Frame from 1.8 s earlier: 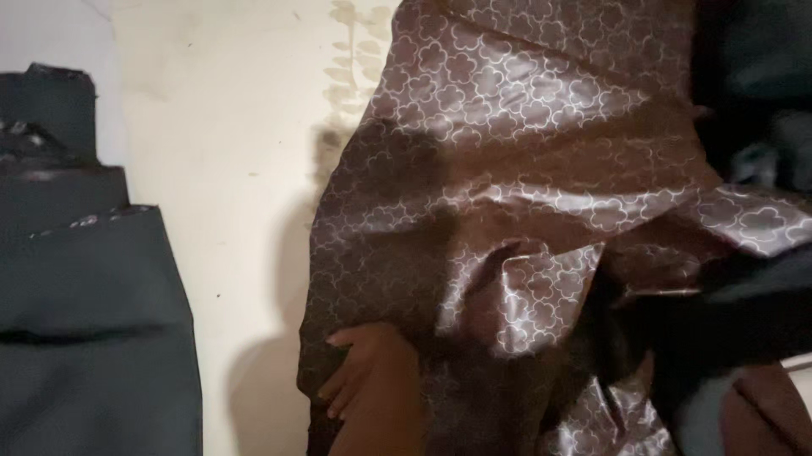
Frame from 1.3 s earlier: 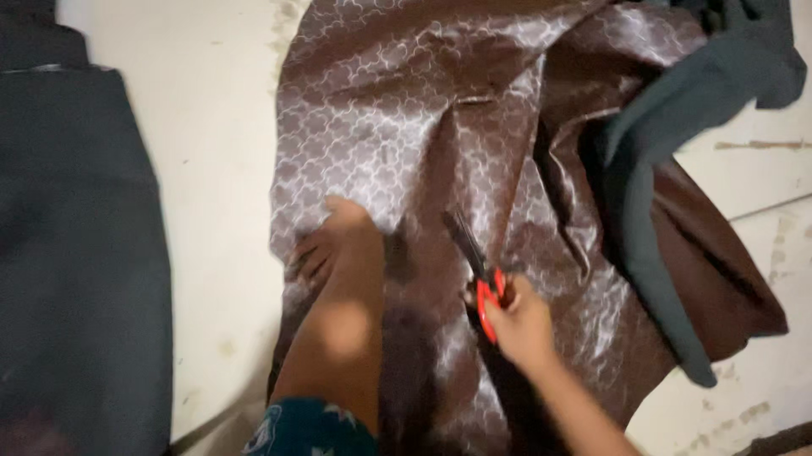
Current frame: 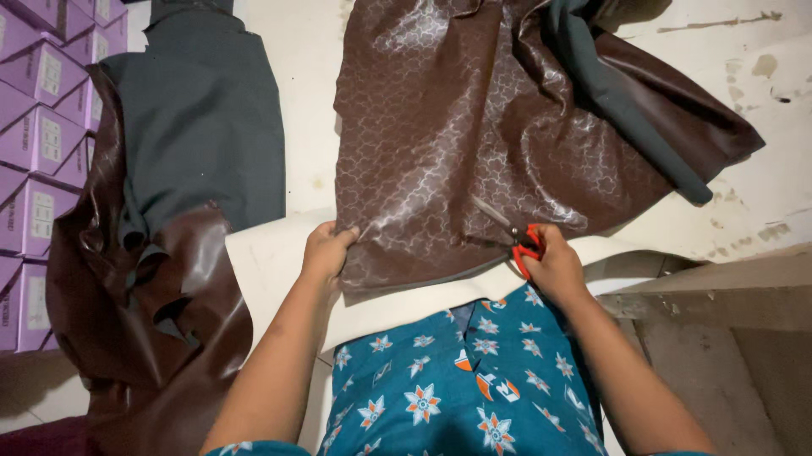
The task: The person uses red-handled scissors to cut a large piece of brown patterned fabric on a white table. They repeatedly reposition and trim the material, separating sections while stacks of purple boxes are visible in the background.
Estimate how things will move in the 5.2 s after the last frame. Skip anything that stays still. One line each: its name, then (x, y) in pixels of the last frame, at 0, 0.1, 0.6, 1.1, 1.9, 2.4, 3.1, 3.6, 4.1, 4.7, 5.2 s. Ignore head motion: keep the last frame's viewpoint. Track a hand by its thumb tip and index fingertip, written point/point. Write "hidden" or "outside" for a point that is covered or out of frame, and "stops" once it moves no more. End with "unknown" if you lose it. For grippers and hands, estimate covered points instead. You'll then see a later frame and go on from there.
red-handled scissors: (518, 237) (516, 228) (562, 285) (558, 271) (572, 223) (525, 134) (498, 220) (497, 215) (472, 267) (452, 269) (442, 271)
brown patterned fabric with grey backing: (488, 139) (494, 149) (515, 153) (507, 147) (505, 106) (462, 87) (480, 117) (479, 111) (468, 124) (460, 130) (455, 138)
left hand: (357, 230)/(354, 221) (363, 230)/(366, 221) (396, 268)/(387, 256) (373, 197)/(359, 190) (393, 48)/(376, 60) outside (408, 255)/(385, 225) (396, 243)/(399, 246) (406, 243)/(409, 232) (413, 244)/(414, 233) (410, 248)/(412, 240)
right hand: (517, 250)/(533, 224) (516, 241)/(531, 217) (567, 300)/(581, 280) (541, 278)/(555, 262) (561, 226)/(594, 209) (516, 135)/(542, 126) (503, 232)/(519, 212) (499, 226)/(515, 206) (471, 257)/(462, 289) (451, 252)/(442, 295) (440, 254)/(438, 294)

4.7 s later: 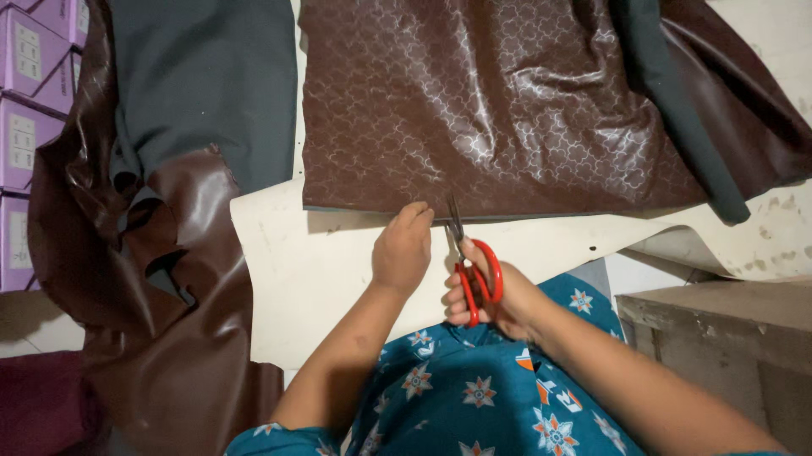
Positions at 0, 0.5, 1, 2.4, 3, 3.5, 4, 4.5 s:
red-handled scissors: (467, 261) (456, 262) (454, 261) (445, 253) (446, 252) (441, 233) (436, 232) (435, 230)
left hand: (427, 225)/(430, 213) (424, 230)/(427, 221) (422, 232)/(425, 222) (415, 234)/(417, 224) (409, 229)/(412, 220) (408, 227)/(410, 219) stops
right hand: (469, 243)/(452, 285) (457, 244)/(448, 285) (454, 244)/(450, 286) (442, 234)/(432, 273) (441, 233)/(434, 268) (440, 216)/(430, 251) (434, 218)/(426, 254) (433, 215)/(422, 247)

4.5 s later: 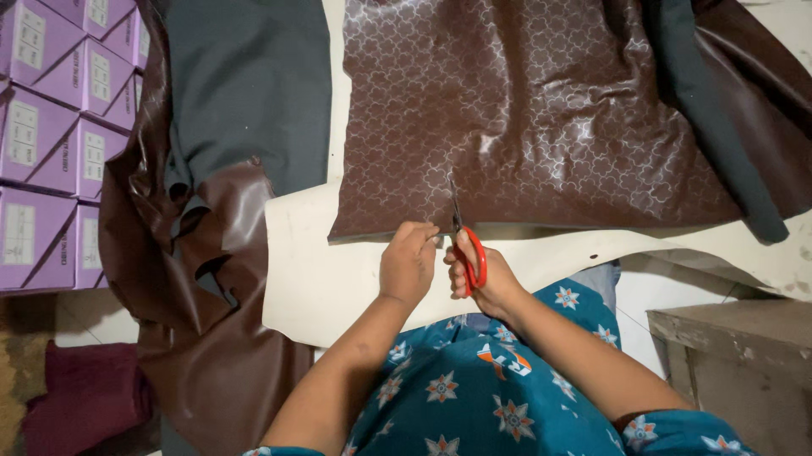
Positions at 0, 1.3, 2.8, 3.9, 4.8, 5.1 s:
red-handled scissors: (464, 243) (466, 232) (472, 223) (472, 210) stops
right hand: (463, 229)/(452, 259) (464, 224)/(458, 256) (474, 211)/(455, 234) (476, 199)/(462, 220) stops

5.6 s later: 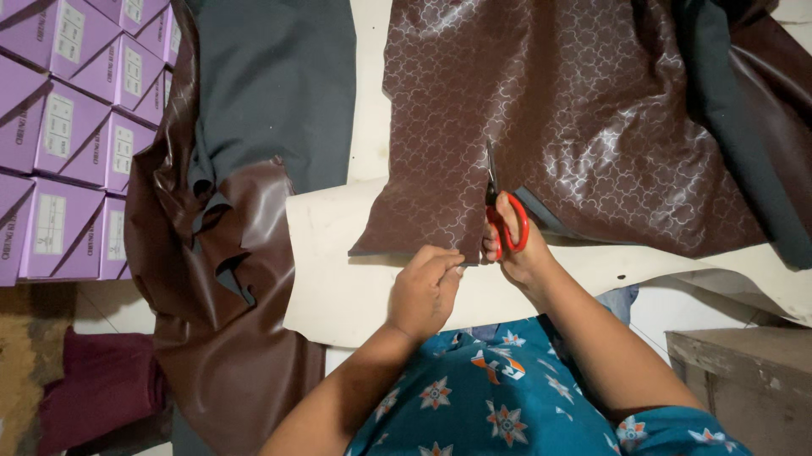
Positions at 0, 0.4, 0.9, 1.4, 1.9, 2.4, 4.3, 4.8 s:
red-handled scissors: (500, 206) (499, 206) (497, 205) (501, 185) (496, 188) (494, 188) hidden hidden
brown patterned fabric with grey backing: (565, 124) (565, 123) (563, 120) (564, 115) (559, 114) (562, 113) outside outside
left hand: (459, 267)/(461, 259) (455, 267)/(458, 259) (461, 267)/(465, 257) (457, 255)/(461, 246) (453, 228)/(457, 216) (458, 234)/(459, 221) (418, 1)/(384, 31) (424, 27)/(393, 67)
right hand: (504, 195)/(490, 221) (502, 195)/(487, 225) (495, 194)/(486, 217) (500, 170)/(490, 192) (492, 177)/(489, 200) (490, 179)/(487, 206) unknown

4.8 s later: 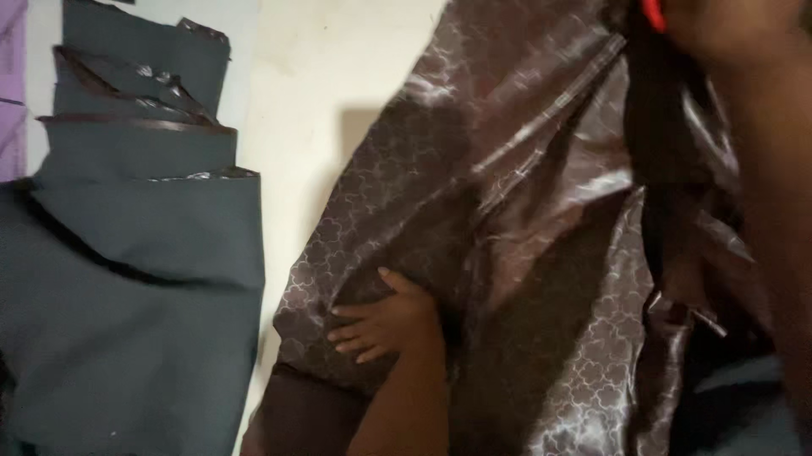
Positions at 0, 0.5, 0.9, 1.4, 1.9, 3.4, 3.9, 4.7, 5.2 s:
red-handled scissors: hidden (592, 238) outside outside outside (638, 449) (618, 445) outside outside
brown patterned fabric with grey backing: (507, 228) (507, 290) (527, 380) (539, 399) (568, 440) (485, 395) (467, 377) (494, 285) (510, 338)
left hand: (369, 255)/(313, 309) (363, 254)/(298, 320) (427, 300)/(351, 289) (416, 399)/(408, 342) (413, 397)/(405, 341) (285, 318)/(270, 319) (281, 307)/(262, 310) (280, 327)/(259, 321) (285, 321)/(266, 321)

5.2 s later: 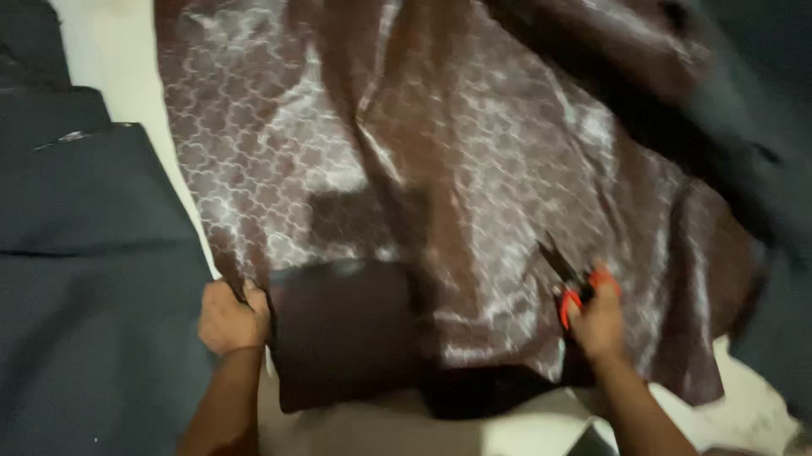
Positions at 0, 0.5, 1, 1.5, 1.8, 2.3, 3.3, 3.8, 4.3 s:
red-handled scissors: (575, 286) (558, 433) outside outside outside outside outside outside outside
brown patterned fabric with grey backing: (469, 196) (502, 246) (520, 313) (545, 359) (562, 410) (526, 395) (480, 437) (475, 426) (470, 420)
large cream-white sheet: (406, 431) outside outside outside outside outside outside stops
left hand: (251, 279)/(232, 288) (330, 365)/(275, 321) (305, 404)/(278, 359) (300, 443)/(285, 382) outside/(265, 427) outside outside outside/(298, 434) outside/(321, 443)
right hand: (558, 289)/(597, 261) (546, 449)/(584, 436) outside outside outside outside outside outside outside

